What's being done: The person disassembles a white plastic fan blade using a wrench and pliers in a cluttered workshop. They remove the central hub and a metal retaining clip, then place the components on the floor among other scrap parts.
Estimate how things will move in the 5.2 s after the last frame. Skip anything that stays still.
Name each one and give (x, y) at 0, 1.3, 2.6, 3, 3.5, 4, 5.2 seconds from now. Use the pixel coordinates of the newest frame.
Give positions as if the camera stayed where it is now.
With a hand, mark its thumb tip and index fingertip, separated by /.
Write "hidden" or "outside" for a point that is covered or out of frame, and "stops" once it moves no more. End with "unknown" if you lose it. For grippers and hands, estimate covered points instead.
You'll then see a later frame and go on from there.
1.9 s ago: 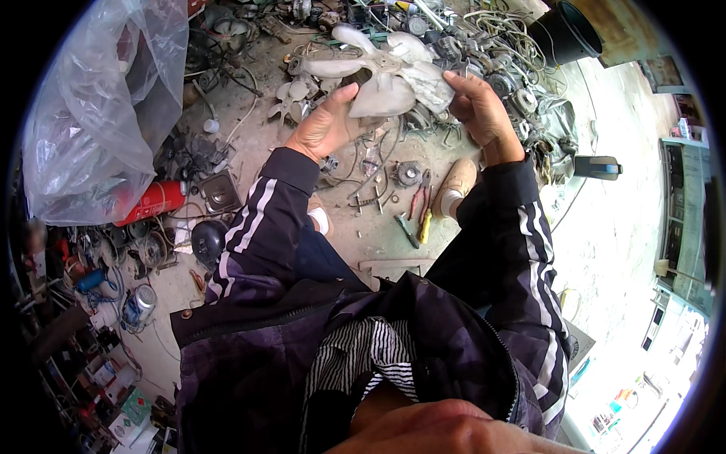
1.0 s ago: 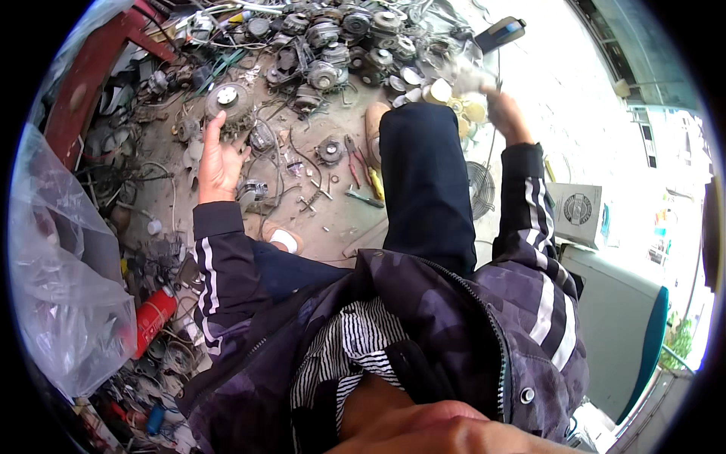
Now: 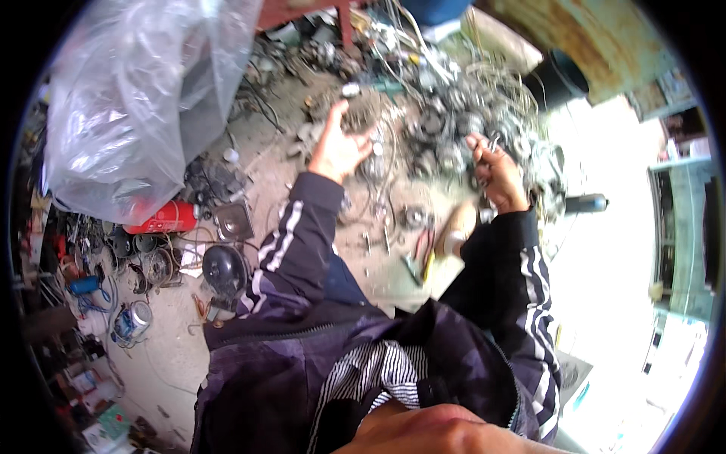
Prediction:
dusty round motor with white hub: (358, 107) hidden (379, 131) (365, 92) (360, 87) (362, 96) (390, 117)
red-handled pliers: (427, 239) (428, 234) (426, 232) (459, 133) (418, 141) (407, 145) (414, 154)
left hand: (341, 102)/(357, 105) (339, 101)/(343, 106) (375, 132)/(375, 139) (375, 99)/(373, 101) (359, 105)/(355, 101) (363, 113)/(354, 104) (390, 137)/(368, 115)
right hand: (482, 139)/(473, 132) (406, 255)/(410, 251) (422, 236)/(429, 239) (461, 141)/(461, 147) (419, 156)/(405, 151) (408, 169)/(398, 163) (402, 157)/(396, 158)

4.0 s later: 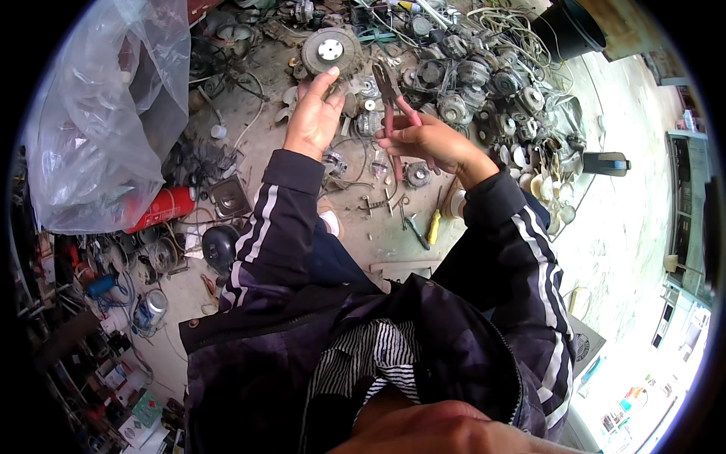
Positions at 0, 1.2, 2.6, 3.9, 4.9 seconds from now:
dusty round motor with white hub: (331, 54) (368, 74) (371, 131) hidden hidden
red-handled pliers: (392, 104) (403, 113) (464, 92) (410, 119) (350, 165)
left hand: (334, 74)/(324, 65) (369, 97)/(343, 74) (364, 114)/(355, 133) (254, 91)/(256, 91) (215, 86)/(217, 86)
right hand: (396, 132)/(384, 124) (389, 117)/(384, 118) (465, 76)/(456, 75) (407, 128)/(403, 131) (354, 165)/(361, 156)

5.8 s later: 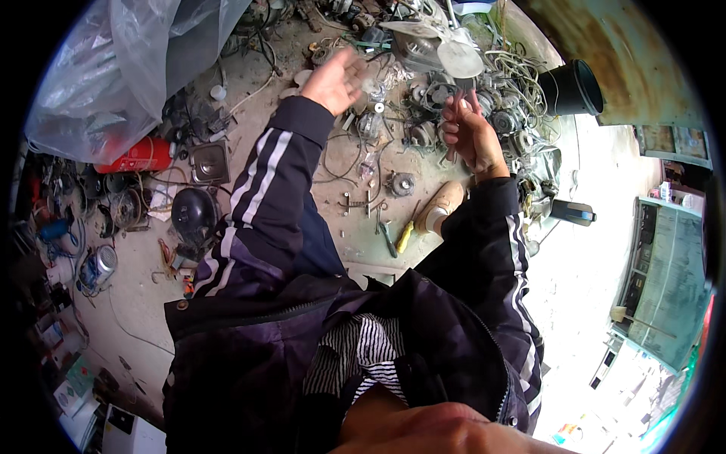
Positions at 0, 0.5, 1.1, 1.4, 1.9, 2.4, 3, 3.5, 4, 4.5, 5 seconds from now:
red-handled pliers: (465, 98) (477, 115) (452, 117) (423, 193) (382, 217) (392, 211) stops
metal fan motor with blades and black cord: (422, 50) (415, 67) (399, 64) (379, 47) (386, 45) (395, 48) (400, 68) (396, 72) (425, 75) (361, 26) (302, 33)
left hand: (347, 45)/(354, 52) (403, 75)/(397, 68) (398, 66)/(391, 70) (382, 51)/(371, 58) (383, 56)/(379, 57) (395, 66)/(385, 56) (401, 82)/(384, 71) (402, 97)/(376, 54) (415, 103)/(421, 65) (393, 56)/(340, 19) (313, 33)/(288, 33)
right hand: (460, 102)/(450, 101) (473, 116)/(459, 107) (456, 128)/(443, 112) (405, 195)/(409, 197) (378, 230)/(384, 213) (472, 98)/(490, 72) (458, 133)/(470, 138) (455, 134)/(466, 130) (394, 139)/(392, 113) (397, 139)/(400, 131) (473, 110)/(461, 106)

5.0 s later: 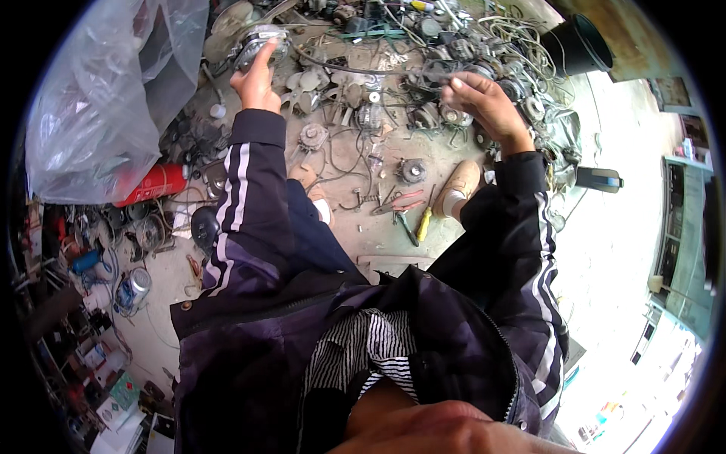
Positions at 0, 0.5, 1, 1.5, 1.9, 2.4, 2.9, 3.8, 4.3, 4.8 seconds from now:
metal fan motor with blades and black cord: (261, 47) (288, 50) (322, 42) (324, 34) (325, 30) (327, 29) stops
left hand: (274, 42)/(255, 47) (291, 47)/(282, 56) (319, 46)/(314, 51) (317, 44)/(320, 43) (316, 44)/(322, 38) (318, 45)/(324, 38) stops
right hand: (457, 83)/(445, 81) (485, 59)/(483, 56) (533, 64)/(526, 64) (524, 69)/(523, 74) stops

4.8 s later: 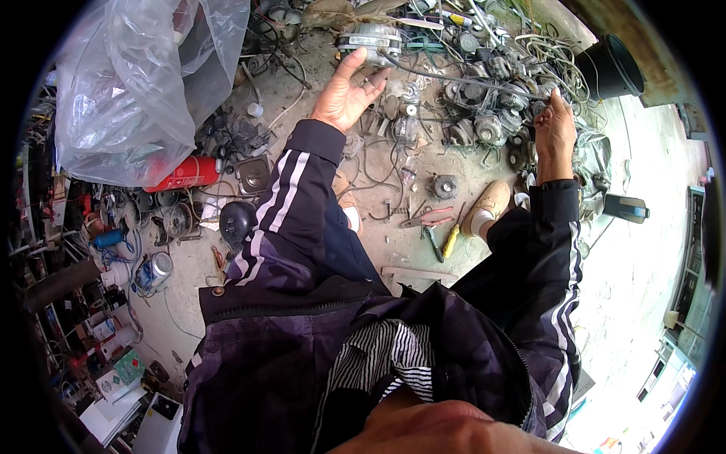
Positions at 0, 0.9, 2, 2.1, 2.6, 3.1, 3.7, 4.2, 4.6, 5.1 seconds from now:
metal fan motor with blades and black cord: (370, 42) (381, 73) (404, 74) (386, 67) (376, 64) (380, 71) (385, 65) (413, 73) (392, 58) (360, 83)
left hand: (360, 57)/(367, 52) (382, 68)/(382, 84) (409, 97)/(387, 55) (399, 88)/(367, 50) (373, 64)/(368, 67) (372, 67)/(373, 73) (372, 69)/(379, 66) (398, 82)/(404, 71) (380, 64)/(384, 65) (354, 66)/(355, 98)
right hand: (556, 90)/(553, 97) (550, 89)/(551, 90) (467, 122)/(465, 103) (459, 163)/(459, 155) (449, 140)/(438, 145) (449, 116)/(459, 75) (446, 164)/(450, 153) (424, 185)/(415, 147) (402, 210)/(399, 206) (511, 61)/(496, 62)

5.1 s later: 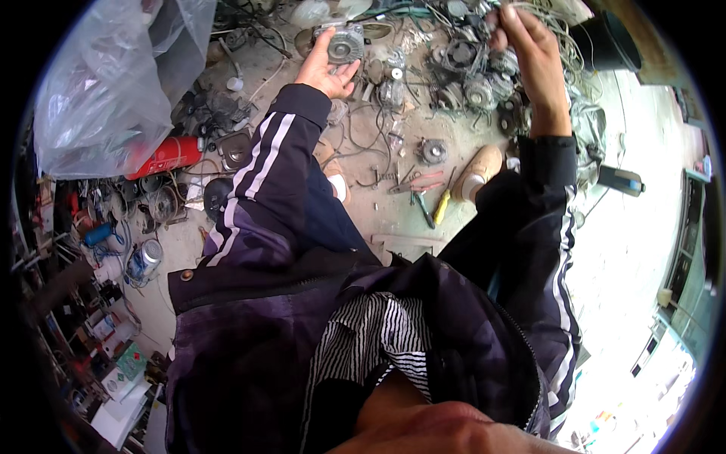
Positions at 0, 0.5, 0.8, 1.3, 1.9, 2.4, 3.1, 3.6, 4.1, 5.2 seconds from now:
red-handled pliers: (416, 183) (416, 183) (416, 183) (416, 183) (416, 183) (416, 183) (411, 183) (412, 185) (450, 87) (434, 112)
metal fan motor with blades and black cord: (343, 43) (433, 119) (404, 134) (405, 121) (445, 95) (414, 120) (400, 119) (398, 111) (374, 107) (373, 112)
left hand: (337, 27)/(340, 61) (419, 34)/(441, 49) (432, 68)/(440, 84) (425, 73)/(430, 86) (434, 84)/(438, 84) (429, 75)/(430, 75) (407, 61)/(414, 70) (390, 40)/(400, 50) (362, 17)/(373, 22) (351, 22)/(350, 18)
right hand: (508, 18)/(491, 18) (428, 28)/(435, 35) (458, 23)/(456, 21) (443, 36)/(441, 23) (433, 57)/(430, 49) (443, 49)/(445, 61) (415, 188)/(411, 182) (416, 191)/(416, 186) (477, 83)/(462, 76) (443, 88)/(430, 92)

